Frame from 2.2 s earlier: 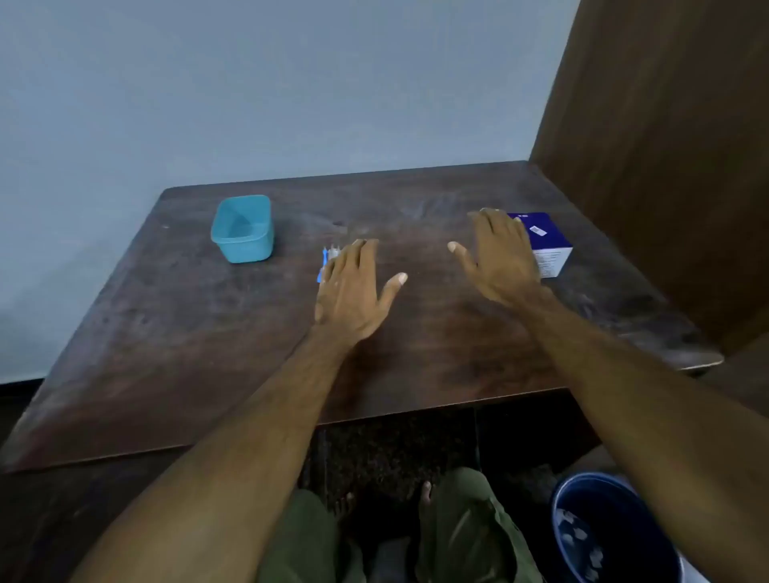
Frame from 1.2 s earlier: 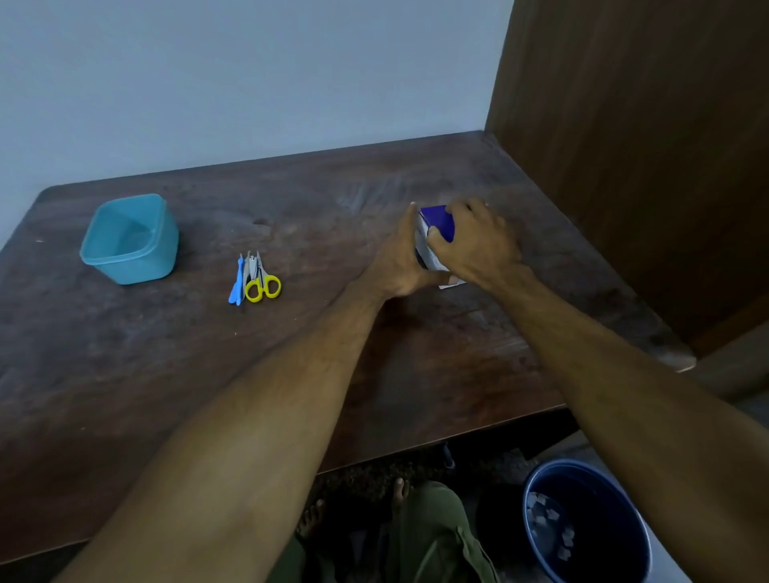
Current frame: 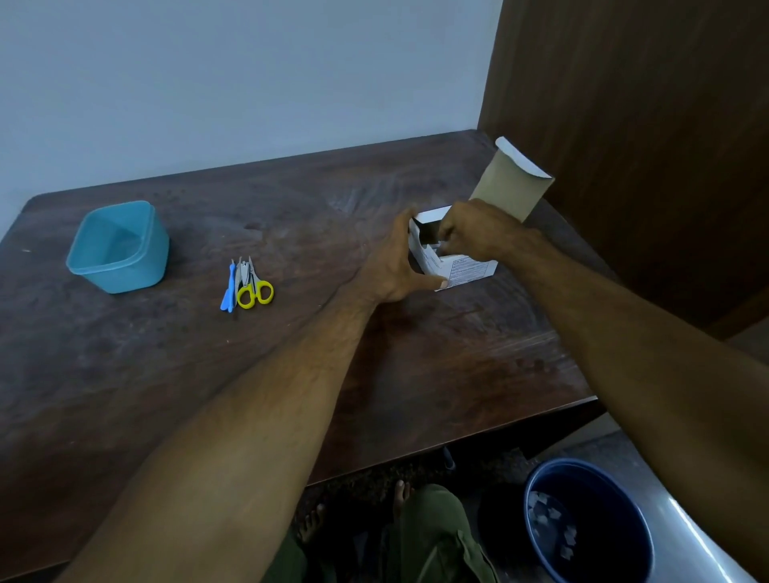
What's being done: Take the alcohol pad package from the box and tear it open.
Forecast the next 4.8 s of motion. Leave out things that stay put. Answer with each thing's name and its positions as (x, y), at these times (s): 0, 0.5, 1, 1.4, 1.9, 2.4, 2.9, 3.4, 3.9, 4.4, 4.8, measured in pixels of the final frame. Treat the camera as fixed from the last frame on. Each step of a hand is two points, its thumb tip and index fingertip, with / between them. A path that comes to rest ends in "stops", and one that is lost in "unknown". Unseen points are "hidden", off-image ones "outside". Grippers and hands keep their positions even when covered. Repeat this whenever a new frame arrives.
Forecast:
small white printed alcohol pad packet: hidden hidden (460, 227) (428, 208) (335, 249) (278, 275) (269, 293) (247, 304) (230, 315) stops
left hand: (445, 285)/(419, 216) (445, 288)/(416, 214) (446, 288)/(424, 219) (427, 277)/(396, 206) (325, 254)/(329, 256) (269, 268)/(284, 285) (263, 291)/(264, 298) (237, 304)/(246, 308) (216, 314)/(225, 317) stops
right hand: (437, 250)/(441, 248) (445, 250)/(454, 246) (461, 207)/(455, 205) (438, 188)/(432, 177) (348, 235)/(346, 227) (275, 283)/(277, 287) (273, 291)/(265, 300) (265, 301)/(262, 300) (245, 313)/(246, 311) (244, 314)/(242, 318) (245, 315)/(239, 321)

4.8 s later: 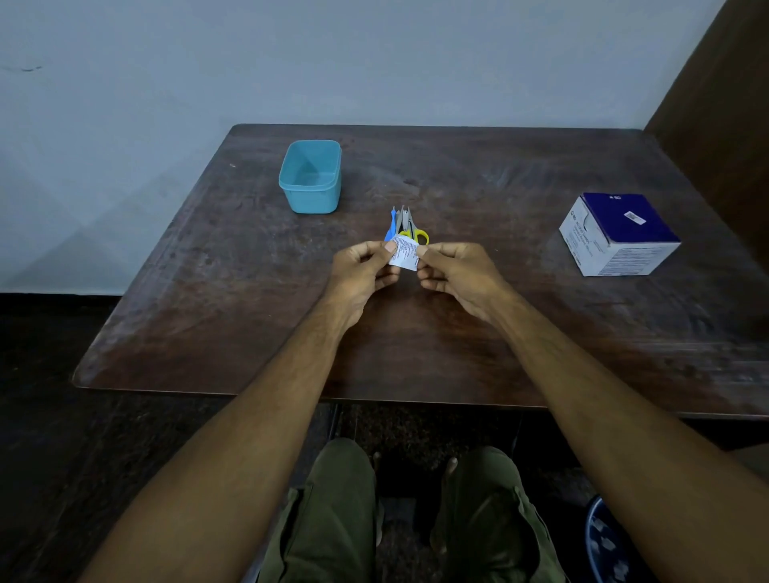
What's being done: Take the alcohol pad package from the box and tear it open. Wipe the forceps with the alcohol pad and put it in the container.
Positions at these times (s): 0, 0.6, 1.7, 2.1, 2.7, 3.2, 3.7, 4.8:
small white printed alcohol pad packet: (405, 252) (406, 250) (309, 258) (301, 258) stops
white alcohol pad: hidden hidden (419, 253) (422, 256) (427, 255) (429, 254) (428, 255) (415, 230)
thin blue scalpel: (394, 222) (394, 222) (394, 222) (394, 222) (394, 222) (391, 221) (386, 228) (420, 226)
left hand: (393, 246)/(398, 248) (393, 246)/(398, 249) (298, 252)/(296, 255) (281, 247)/(280, 248) (406, 235)/(382, 233) (385, 233)/(375, 240) (402, 243)/(383, 245) (408, 260)/(411, 264)
right hand: (417, 251)/(411, 255) (411, 252)/(416, 253) (421, 254)/(419, 251) (423, 257)/(421, 256) (428, 255)/(427, 255) (429, 255)/(427, 254) (429, 255)/(428, 254) (418, 230)/(418, 230)

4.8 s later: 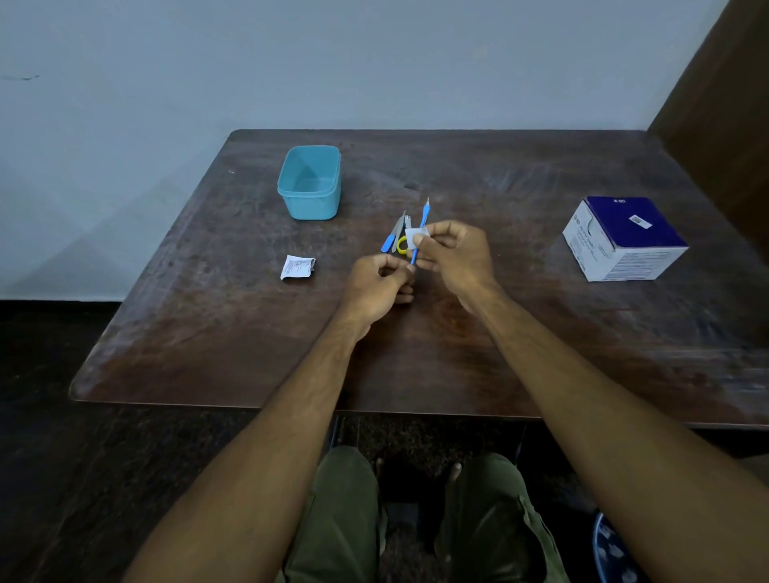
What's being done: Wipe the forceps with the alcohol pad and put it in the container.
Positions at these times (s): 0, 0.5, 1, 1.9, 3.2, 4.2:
white alcohol pad: (416, 237) (435, 227) (421, 230) (424, 218) (415, 226) (420, 227)
right hand: (419, 236)/(419, 236) (436, 225)/(435, 226) (438, 242)/(424, 237) (434, 227)/(423, 220) (422, 244)/(422, 243) (430, 234)/(415, 227)

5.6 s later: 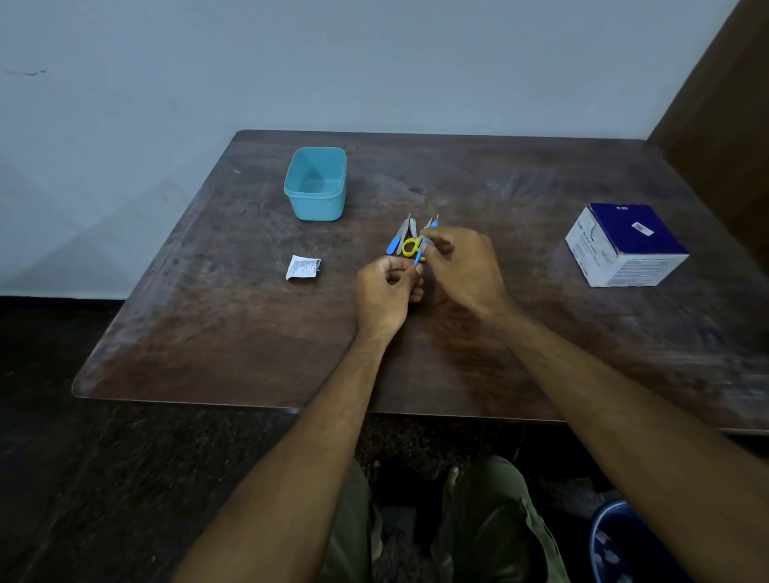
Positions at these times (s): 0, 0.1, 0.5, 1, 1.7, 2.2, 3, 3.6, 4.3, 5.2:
white alcohol pad: (427, 234) (426, 237) (427, 238) (419, 249) (414, 268) (414, 267) (426, 267) (425, 272) (436, 233) (437, 239)
thin blue scalpel: (424, 245) (424, 247) (424, 257) (413, 269) (417, 273) (416, 265) (416, 263) (408, 257) (403, 274) (402, 274)
left hand: (417, 267)/(419, 268) (421, 268)/(420, 269) (392, 235)/(408, 251) (422, 226)/(417, 239) (423, 231)/(413, 245) (417, 225)/(411, 241) (416, 240)/(421, 249) (407, 237)/(413, 244) (404, 265)/(417, 262) (401, 266)/(413, 264)
right hand: (429, 242)/(420, 234) (428, 240)/(421, 236) (428, 241)/(422, 234) (422, 255)/(417, 249) (418, 271)/(409, 263) (418, 268)/(408, 260) (424, 267)/(420, 262) (424, 271)/(418, 265) (436, 234)/(431, 225) (451, 245)/(437, 236)

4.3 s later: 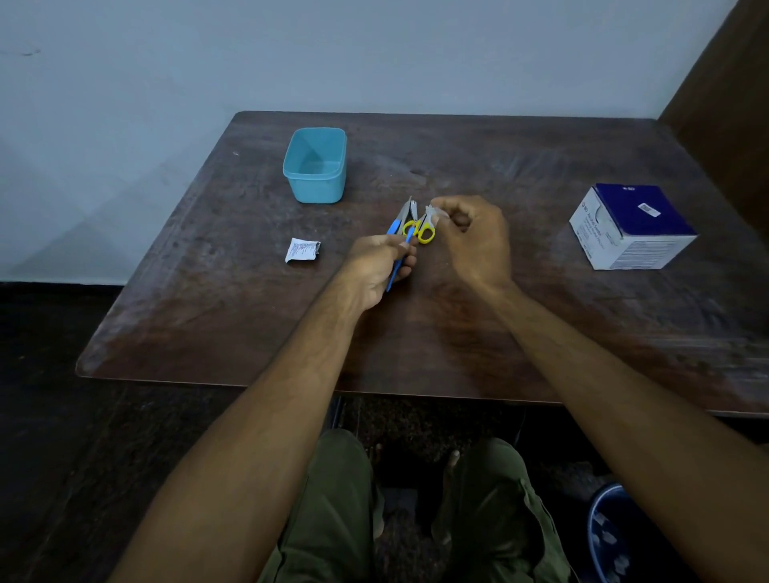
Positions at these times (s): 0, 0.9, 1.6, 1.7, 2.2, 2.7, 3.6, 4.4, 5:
white alcohol pad: (436, 214) (438, 220) (417, 239) (423, 233) (416, 241) (420, 233) (416, 206) (386, 186) (385, 189)
thin blue scalpel: (402, 256) (402, 256) (411, 250) (417, 247) (415, 248) (413, 248) (411, 237) (301, 131) hidden
left hand: (404, 247)/(417, 244) (401, 248)/(413, 246) (414, 256)/(417, 245) (413, 257)/(416, 245) (412, 256)/(415, 244) (409, 264)/(416, 244) (397, 248)/(405, 254) (300, 157)/(299, 162) (310, 147)/(290, 143)
right hand: (436, 215)/(431, 205) (451, 226)/(437, 217) (427, 257)/(417, 249) (431, 246)/(427, 240) (423, 258)/(416, 251) (426, 246)/(420, 239) (415, 212)/(413, 206) (388, 186)/(385, 181) (386, 186)/(383, 182)

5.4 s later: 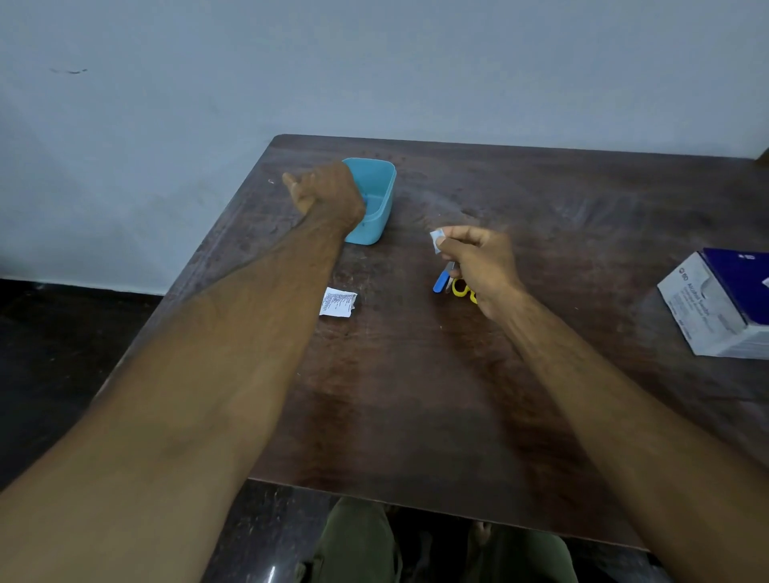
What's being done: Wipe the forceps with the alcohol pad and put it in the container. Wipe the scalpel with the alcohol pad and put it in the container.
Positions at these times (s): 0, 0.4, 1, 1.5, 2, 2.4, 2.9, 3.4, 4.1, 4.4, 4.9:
white alcohol pad: (437, 239) (447, 231) (489, 253) (501, 266) (505, 266) (499, 267) (495, 265) (472, 266) (458, 253) (469, 251) (473, 257)
metal forceps with blue grip: (443, 278) (443, 278) (443, 278) (459, 255) (463, 246) (463, 259) (453, 254) (449, 275) (447, 267) (464, 277) (451, 278)
left hand: (361, 198)/(333, 183) (369, 184)/(352, 192) (443, 273)/(426, 271) (457, 257)/(444, 255) (450, 250)/(450, 261) (452, 256)/(436, 256) (443, 243)/(432, 256) (432, 257)/(438, 266) (447, 270)/(449, 253) (456, 283)/(460, 284) (440, 292)/(455, 297)
right hand: (441, 237)/(437, 231) (450, 230)/(448, 224) (493, 257)/(486, 249) (503, 263)/(500, 259) (507, 265)/(503, 259) (502, 266)/(497, 261) (497, 265)/(495, 260) (474, 267)/(473, 266) (464, 254)/(462, 251) (476, 253)/(475, 250) (482, 257)/(474, 262)

